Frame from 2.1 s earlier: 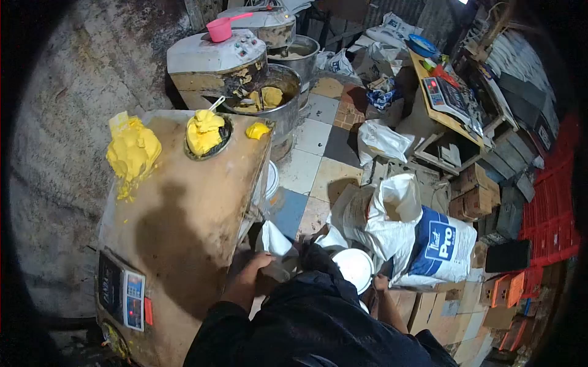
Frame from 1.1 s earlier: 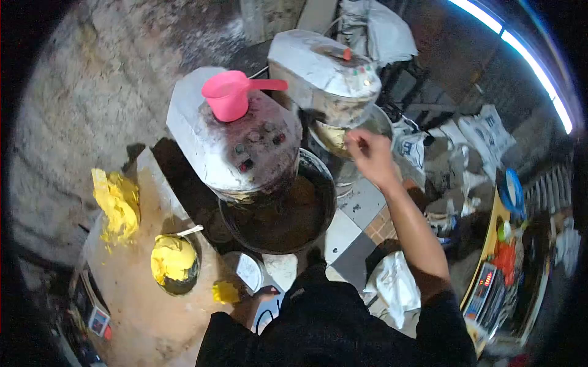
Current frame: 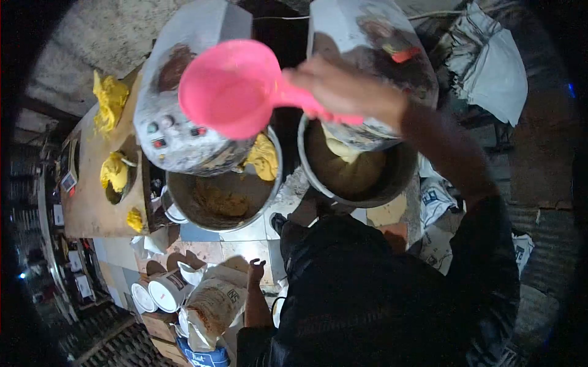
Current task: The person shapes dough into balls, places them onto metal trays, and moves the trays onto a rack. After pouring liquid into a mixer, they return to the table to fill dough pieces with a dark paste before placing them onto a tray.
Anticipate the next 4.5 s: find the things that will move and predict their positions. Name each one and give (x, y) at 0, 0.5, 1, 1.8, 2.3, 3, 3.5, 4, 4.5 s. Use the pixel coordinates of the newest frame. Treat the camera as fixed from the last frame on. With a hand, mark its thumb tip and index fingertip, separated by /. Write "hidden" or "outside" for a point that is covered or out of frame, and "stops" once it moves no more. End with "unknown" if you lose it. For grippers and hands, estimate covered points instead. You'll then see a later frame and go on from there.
pink plastic scoop: (231, 90) (337, 179) (349, 188) (343, 189) (342, 189) (342, 189) (343, 189) (342, 192) (341, 195)
left hand: (264, 261)/(257, 258) (275, 251)/(267, 248) (281, 249)/(272, 244) (286, 253)/(276, 250) stops
right hand: (284, 78)/(301, 104) (375, 190)/(371, 190) (379, 196)/(375, 199) (371, 200)/(367, 198) (371, 196)/(369, 198) (372, 196)/(370, 198) (374, 191)/(371, 198) (374, 191)/(371, 202) (373, 194)/(367, 202)

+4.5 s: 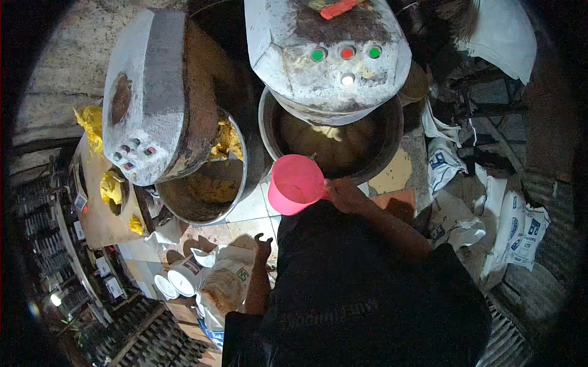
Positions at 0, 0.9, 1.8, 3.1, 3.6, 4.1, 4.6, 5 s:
pink plastic scoop: (297, 184) (299, 185) (261, 170) (112, 85) (112, 85) hidden hidden hidden
left hand: (272, 239)/(260, 233) (272, 238)/(264, 234) (264, 246)/(260, 244) (231, 293)/(235, 293) (186, 297)/(190, 296) (177, 302)/(180, 301) (138, 292)/(139, 291) (136, 298)/(137, 298)
right hand: (326, 184)/(326, 191) (328, 189)/(327, 189) (290, 173)/(294, 168) (95, 61)/(109, 46) (76, 226)/(75, 227) (102, 258)/(103, 255) (67, 255)/(67, 254) (74, 265)/(73, 265)

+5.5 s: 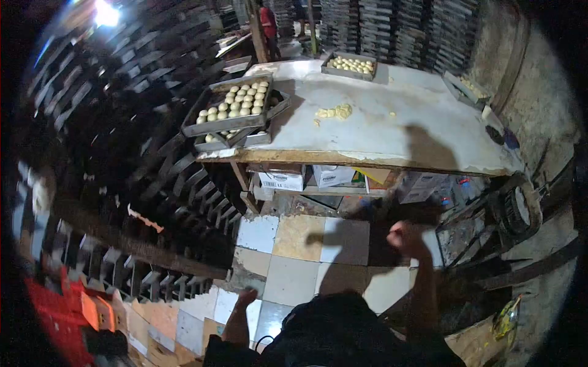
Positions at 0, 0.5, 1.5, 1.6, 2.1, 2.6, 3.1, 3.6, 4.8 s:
pale dough ball: hidden hidden (314, 124) (314, 121) (294, 129) (301, 121) (301, 116) (303, 115) hidden
pale dough ball: hidden hidden (325, 135) (328, 124) (383, 131) (382, 129) (378, 120) (375, 120) hidden
left hand: (258, 291)/(257, 288) (334, 117)/(327, 104) (320, 133)/(321, 124) (318, 130)/(320, 121) (299, 134)/(296, 129) (305, 126)/(302, 126) (300, 122)/(301, 118) (306, 120)/(302, 116) (293, 120)/(295, 120)
right hand: (389, 237)/(394, 233) (379, 134)/(382, 137) (324, 138)/(327, 136) (328, 126)/(332, 124) (376, 132)/(380, 131) (374, 131)/(377, 127) (372, 121)/(376, 119) (368, 121)/(371, 118) (293, 117)/(296, 121)

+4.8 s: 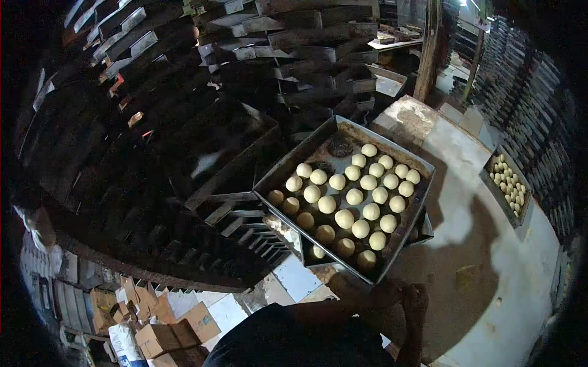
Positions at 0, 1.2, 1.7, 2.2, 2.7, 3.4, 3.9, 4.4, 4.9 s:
pale dough ball: hidden (438, 287) (431, 284) (424, 280) (423, 274) (333, 152) (364, 145) hidden hidden
pale dough ball: hidden (471, 333) (474, 331) (478, 330) (479, 319) (437, 222) (415, 158) hidden hidden
left hand: (406, 295)/(409, 290) (441, 287)/(439, 281) (444, 284)/(444, 271) (421, 282)/(423, 273) (420, 277)/(425, 272) (333, 163)/(330, 157) (364, 176)/(367, 152) (476, 271)/(484, 261) (473, 284)/(477, 278)
right hand: (411, 286)/(410, 287) (470, 327)/(469, 329) (472, 325)/(473, 325) (474, 325)/(478, 324) (479, 310)/(480, 311) (440, 221)/(439, 213) (423, 177)/(424, 172) (463, 323)/(464, 324) (470, 318)/(473, 318)

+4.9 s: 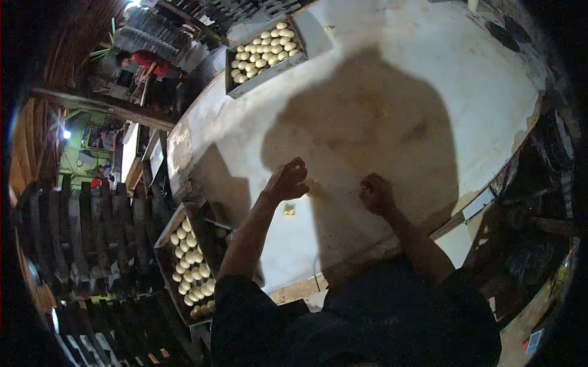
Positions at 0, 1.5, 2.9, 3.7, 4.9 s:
pale dough ball: (303, 179) (329, 197) (281, 271) (311, 246) (263, 246)
pale dough ball: hidden (373, 139) (395, 220) (351, 224) (337, 169)
left hand: (306, 186)/(301, 179) (322, 190)/(317, 183) (287, 265)/(278, 261) (307, 243)/(303, 239) (269, 243)/(264, 238)
right hand: (361, 188)/(364, 184) (369, 131)/(372, 133) (383, 222)/(384, 215) (343, 232)/(340, 223) (329, 171)/(333, 162)

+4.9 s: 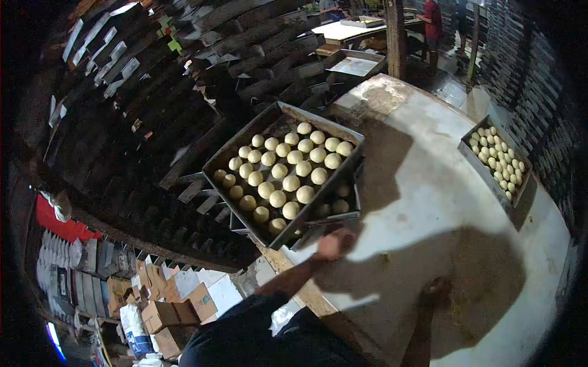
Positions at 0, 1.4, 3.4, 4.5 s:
pale dough ball: hidden (437, 272) (310, 257) (344, 238)
pale dough ball: hidden (443, 282) (406, 352) (437, 304)
left hand: (348, 247)/(351, 238) (305, 132)/(320, 109) (324, 256)/(325, 250) (349, 243)/(348, 233)
right hand: (432, 282)/(440, 282) (373, 197)/(379, 196) (404, 341)/(420, 338) (426, 299)/(440, 296)

